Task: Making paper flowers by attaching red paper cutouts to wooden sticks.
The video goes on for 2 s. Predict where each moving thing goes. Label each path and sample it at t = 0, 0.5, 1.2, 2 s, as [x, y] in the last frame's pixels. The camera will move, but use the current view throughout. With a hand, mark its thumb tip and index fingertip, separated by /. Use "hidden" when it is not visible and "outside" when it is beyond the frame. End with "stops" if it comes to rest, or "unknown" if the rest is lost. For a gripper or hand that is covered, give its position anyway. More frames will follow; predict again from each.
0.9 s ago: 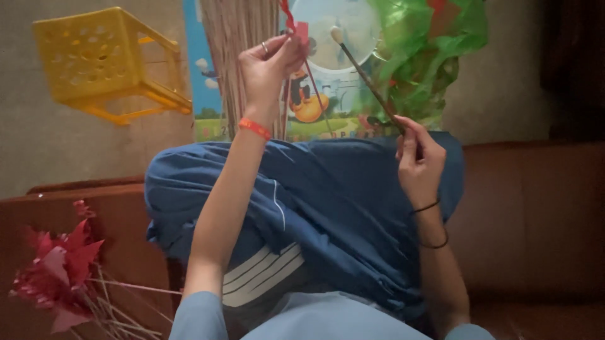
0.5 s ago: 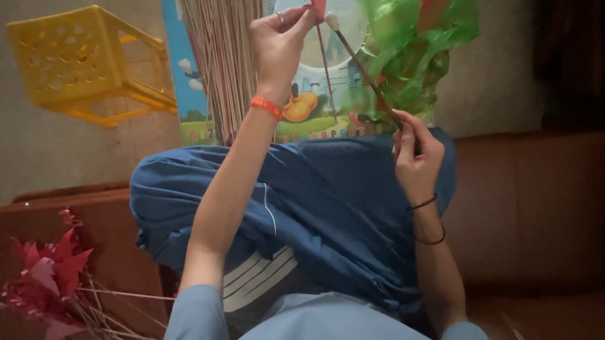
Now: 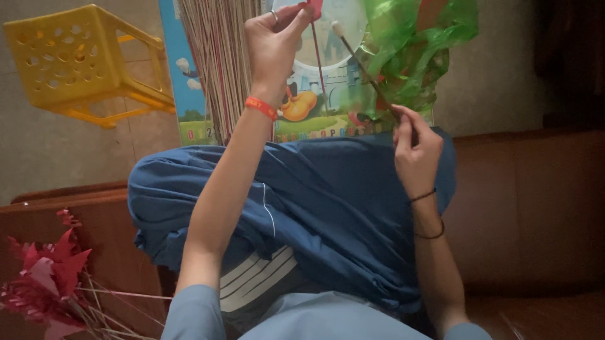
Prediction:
wooden stick with red paper flower: [315, 34] [316, 39] [326, 44] [319, 57]
white-tipped glue applicator stick: [367, 76] [327, 66] [327, 66] hidden
left hand: [306, 10]/[307, 4] [305, 15]/[309, 7] [311, 23]/[322, 16] [318, 47]/[334, 41]
right hand: [403, 117]/[393, 106] [336, 101]/[349, 79] [331, 80]/[330, 79] [337, 92]/[316, 90]

